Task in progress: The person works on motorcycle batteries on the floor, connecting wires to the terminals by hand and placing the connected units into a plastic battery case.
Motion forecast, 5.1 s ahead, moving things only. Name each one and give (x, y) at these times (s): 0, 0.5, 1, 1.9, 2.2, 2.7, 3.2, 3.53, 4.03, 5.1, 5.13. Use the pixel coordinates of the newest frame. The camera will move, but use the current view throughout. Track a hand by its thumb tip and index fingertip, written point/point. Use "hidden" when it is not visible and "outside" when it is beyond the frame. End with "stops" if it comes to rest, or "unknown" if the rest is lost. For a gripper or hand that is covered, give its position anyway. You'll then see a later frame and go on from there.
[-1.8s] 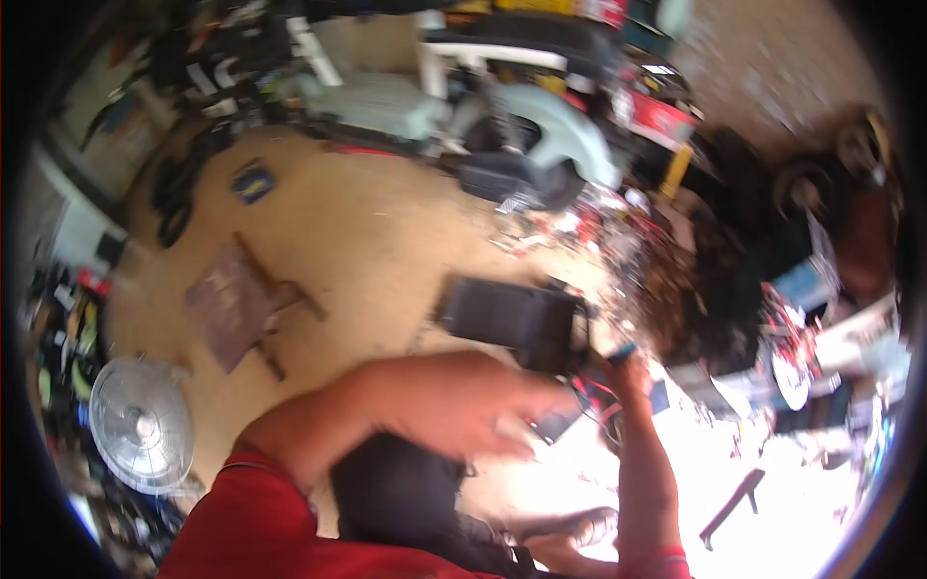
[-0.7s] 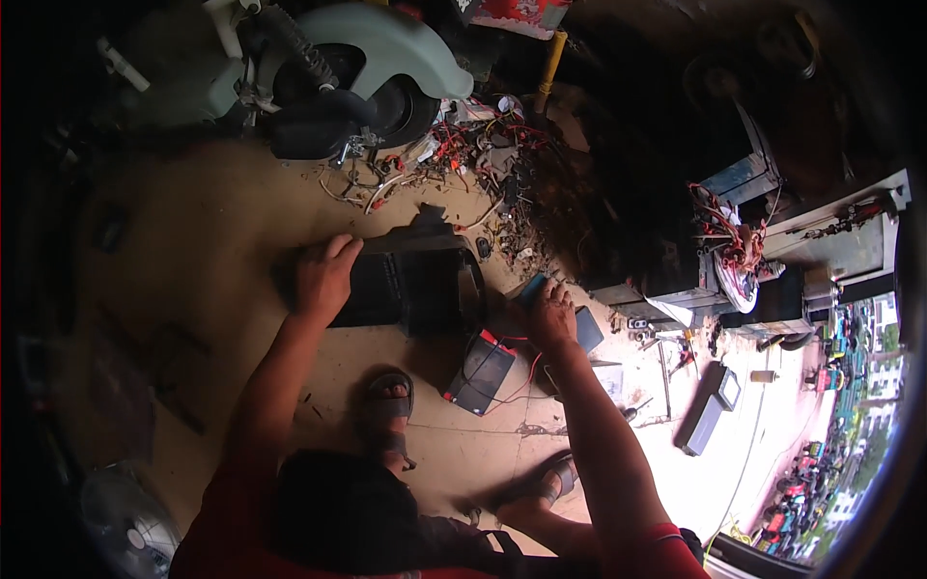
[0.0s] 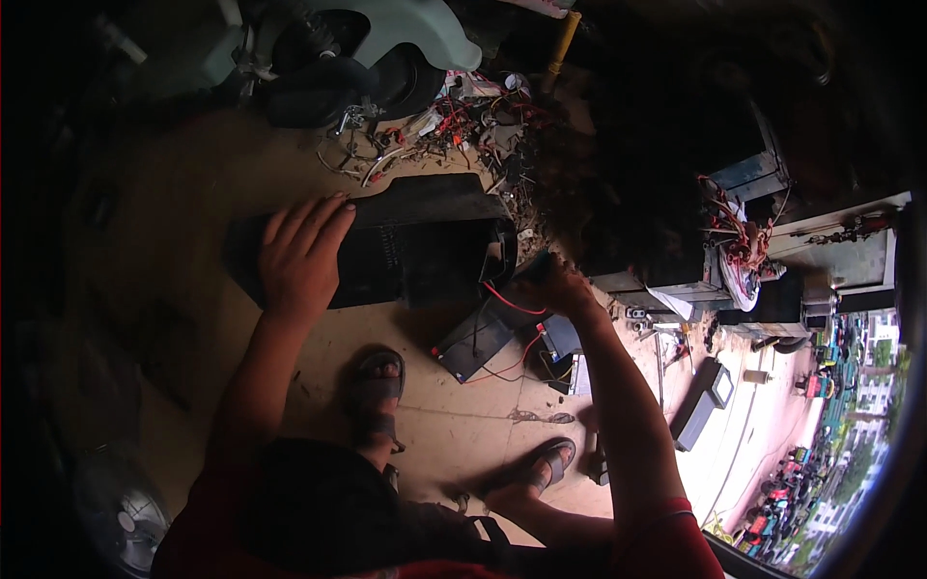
black plastic battery case: (380, 243) (348, 294) (369, 307) (582, 250) (567, 245) (592, 227) (553, 192) stops
black battery with blue top: (527, 282) (520, 279) (523, 302) (478, 262) stops
left hand: (332, 228)/(349, 206) (293, 295)/(305, 271) (312, 284)/(321, 264) (673, 275)/(672, 267) (626, 244)/(654, 238) (610, 254)/(638, 249) (522, 210)/(531, 205) (454, 203)/(467, 188) (428, 198)/(440, 178) (323, 150)/(343, 101) (319, 124)/(338, 78)
right hand: (519, 287)/(559, 253) (516, 285)/(549, 262) (536, 278)/(542, 270) (639, 534)/(652, 497) (638, 547)/(648, 518) (649, 532)/(664, 497) (688, 493)/(700, 473) (685, 476)/(690, 458) (678, 477)/(685, 456) (659, 269)/(659, 239) (648, 235)/(646, 209)

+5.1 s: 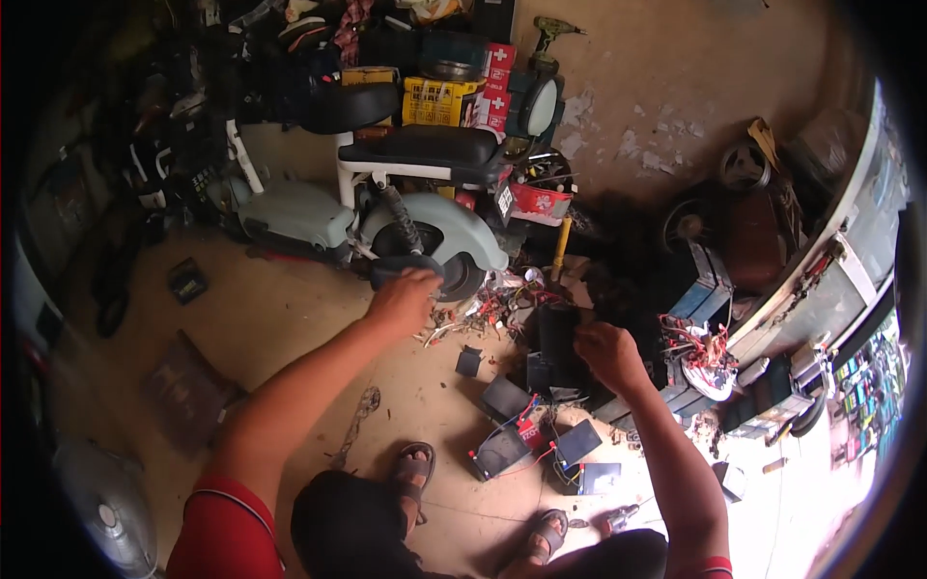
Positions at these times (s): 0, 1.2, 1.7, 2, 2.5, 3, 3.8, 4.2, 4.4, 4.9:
red-handled cutting pliers: hidden hidden hidden hidden (526, 135) (641, 201) (642, 437) (564, 466) stops
left hand: (431, 298)/(441, 278) (466, 123)/(458, 132) (466, 122)/(459, 135) (466, 123)/(457, 131) (468, 122)/(458, 131) (463, 122)/(454, 128) (497, 396)/(499, 381) (476, 474)/(479, 471) (495, 481)/(498, 477) (490, 481)/(498, 468)
right hand: (582, 344)/(582, 333) (502, 168)/(503, 161) (524, 162)/(535, 163) (529, 166)/(540, 169) (543, 143)/(551, 151) (626, 216)/(626, 210) (619, 456)/(616, 433) (546, 473)/(539, 474) (557, 476)/(550, 476) (549, 475)/(541, 478)

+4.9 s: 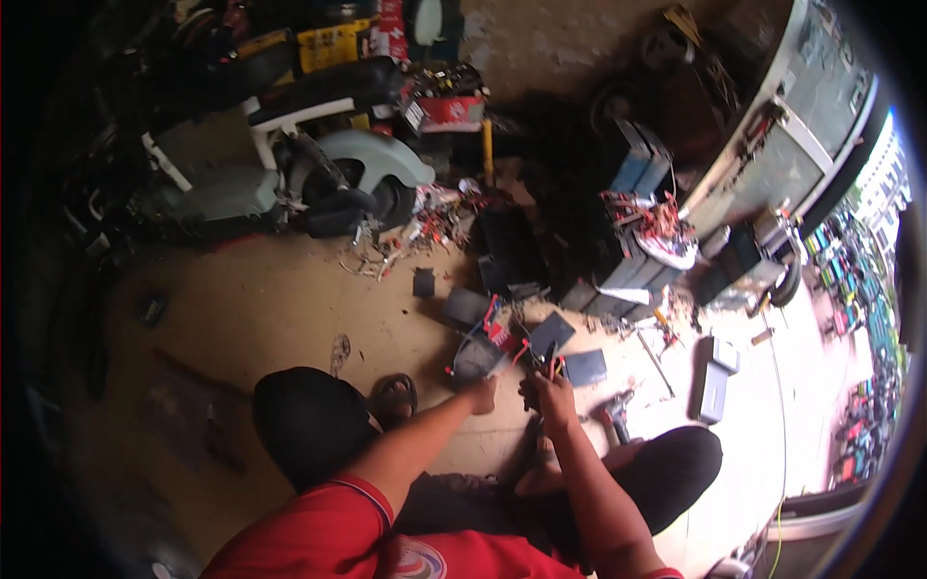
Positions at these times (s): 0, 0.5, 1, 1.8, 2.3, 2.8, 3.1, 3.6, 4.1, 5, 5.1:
red-handled cutting pliers: (547, 363) (541, 384) (525, 407) (503, 413) (505, 409) (490, 407) stops
left hand: (480, 394)/(485, 379) (507, 384)/(506, 382) (504, 367)/(503, 368) (501, 391)/(499, 387) (504, 384)/(500, 384) (493, 383)/(490, 383) (499, 382)/(496, 382) (496, 383)/(492, 383) (497, 382)/(492, 383) (485, 383)/(484, 382) (487, 384)/(485, 383)
right hand: (531, 371)/(524, 375) (527, 389)/(522, 392) (524, 406)/(511, 414) (493, 420)/(488, 419) (497, 418)/(491, 425) (486, 410)/(476, 415) (490, 411)/(476, 413) (492, 409)/(478, 413) (493, 406)/(480, 416) (478, 403)/(477, 416) (479, 403)/(476, 417)

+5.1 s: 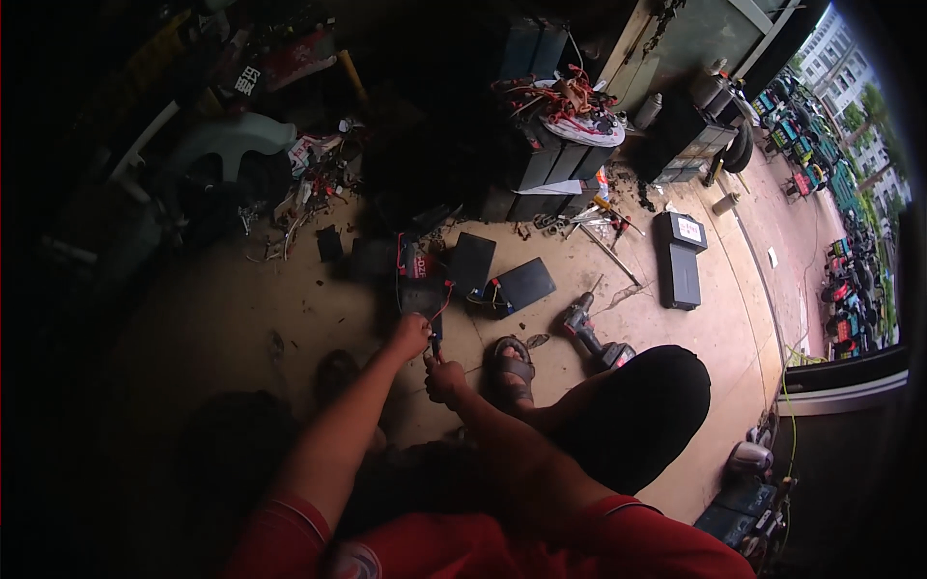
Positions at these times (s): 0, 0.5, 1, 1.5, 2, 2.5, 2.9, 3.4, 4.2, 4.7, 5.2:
red-handled cutting pliers: (435, 352) (436, 351) (435, 353) (437, 351) (441, 346) (409, 352) stops
left hand: (422, 332)/(420, 331) (431, 328)/(428, 328) (433, 327)/(432, 325) (435, 329)/(434, 327) (423, 311)/(421, 314) (406, 306)/(409, 311) (411, 304)/(414, 308) (406, 300)/(409, 307) stops
right hand: (421, 356)/(423, 371) (432, 356)/(419, 370) (432, 356)/(419, 370) (433, 353)/(422, 366) (433, 351)/(431, 367) (403, 388)/(397, 380) (406, 355)/(398, 362) (405, 350)/(406, 364) (401, 374)/(397, 379) (405, 353)/(394, 367) (405, 349)/(407, 367)

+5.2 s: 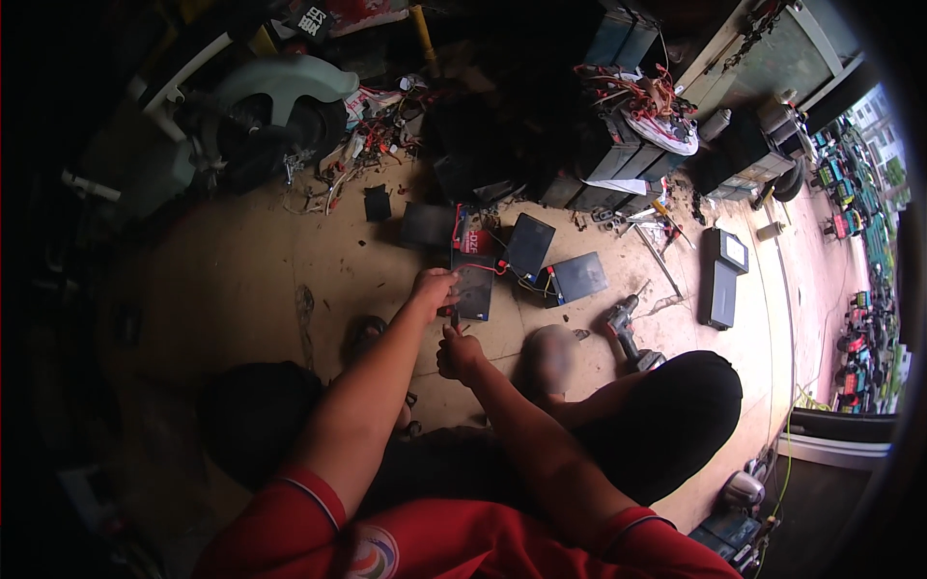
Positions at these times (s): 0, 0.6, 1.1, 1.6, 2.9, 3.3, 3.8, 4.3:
red-handled cutting pliers: (453, 323) (460, 325) (452, 325) (457, 325) (555, 311) stops
left hand: (456, 273)/(458, 278) (460, 271)/(463, 275) (456, 272)/(459, 277) (466, 262)/(467, 268) (518, 310)/(526, 295) (527, 315)/(530, 303) (544, 304)/(540, 303) (545, 306)/(541, 306)
right hand: (445, 325)/(445, 343) (442, 355)/(439, 357) (444, 328)/(436, 340) (445, 360)/(450, 355) (551, 332)/(547, 338) stops

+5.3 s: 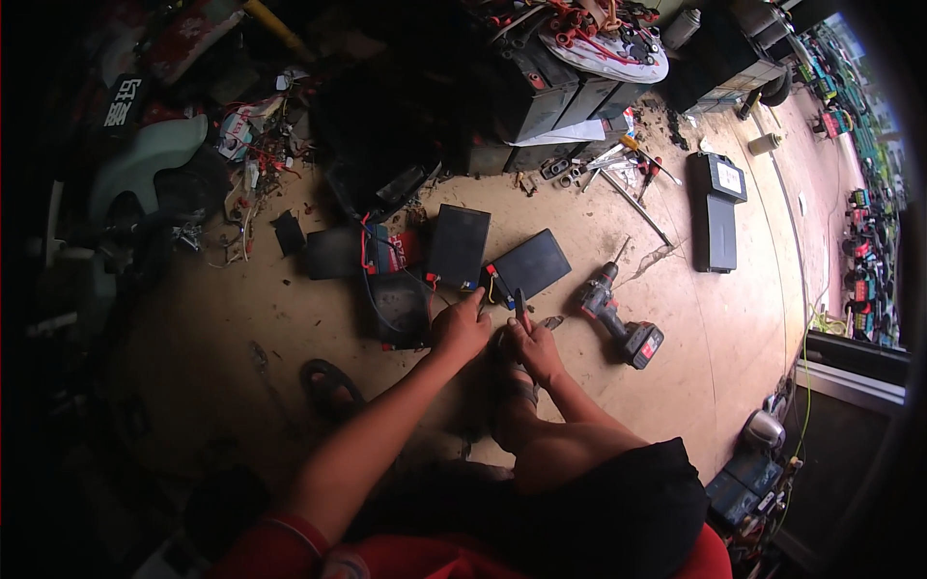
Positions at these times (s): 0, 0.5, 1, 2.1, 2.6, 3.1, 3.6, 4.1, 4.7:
red-handled cutting pliers: (521, 310) (500, 307) (495, 307) (465, 308) (467, 304) (471, 303) (470, 305) (459, 311) (448, 300)
short yellow wire: (491, 292) (488, 287) (486, 288) (445, 275) (438, 271) (433, 269) (434, 270) (400, 288) (427, 308)
left hand: (488, 314)/(481, 297) (487, 295)/(474, 302) (481, 295)/(472, 296) (441, 291)/(448, 297) (431, 287)/(439, 294) (425, 281)/(433, 287) (425, 281)/(433, 285) (415, 290)/(404, 299) (428, 309)/(418, 316)
right hand: (513, 323)/(513, 337) (492, 320)/(486, 331) (487, 302)/(483, 322) (464, 324)/(463, 335) (471, 311)/(461, 333) (468, 313)/(461, 327) (459, 312)/(471, 335) (457, 324)/(454, 338) (441, 315)/(443, 329)

